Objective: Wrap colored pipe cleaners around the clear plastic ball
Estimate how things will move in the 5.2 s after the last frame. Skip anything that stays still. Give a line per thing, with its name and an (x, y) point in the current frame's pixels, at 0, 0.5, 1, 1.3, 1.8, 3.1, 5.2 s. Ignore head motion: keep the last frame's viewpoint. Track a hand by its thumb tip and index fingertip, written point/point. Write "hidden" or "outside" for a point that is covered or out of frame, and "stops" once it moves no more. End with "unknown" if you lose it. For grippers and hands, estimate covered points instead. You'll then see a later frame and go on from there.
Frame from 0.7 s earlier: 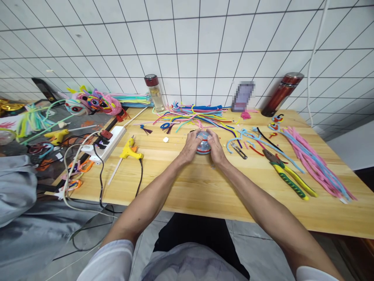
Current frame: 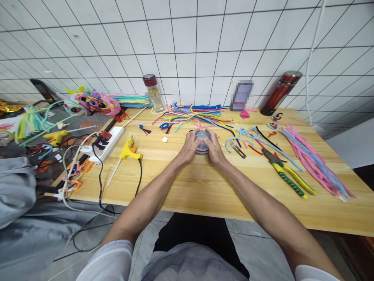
left hand: (199, 138)/(201, 130) (197, 138)/(200, 130) (200, 139)/(200, 130) (200, 139)/(200, 130) (200, 138)/(199, 130) (198, 135)/(199, 132) (196, 128)/(200, 136)
right hand: (204, 137)/(204, 129) (206, 136)/(203, 129) (208, 136)/(204, 128) (207, 136)/(204, 128) (206, 135)/(203, 128) (202, 136)/(200, 128) (201, 127)/(195, 132)

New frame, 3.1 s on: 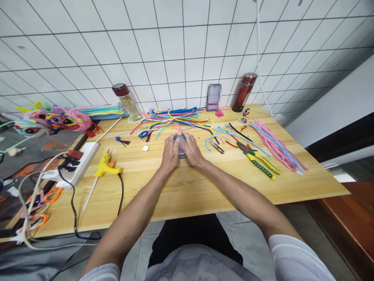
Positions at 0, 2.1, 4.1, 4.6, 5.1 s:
left hand: (177, 140)/(179, 136) (174, 133)/(180, 140) (180, 143)/(172, 135) (175, 138)/(163, 129) (161, 144)/(157, 136)
right hand: (180, 140)/(179, 132) (179, 132)/(175, 137) unknown

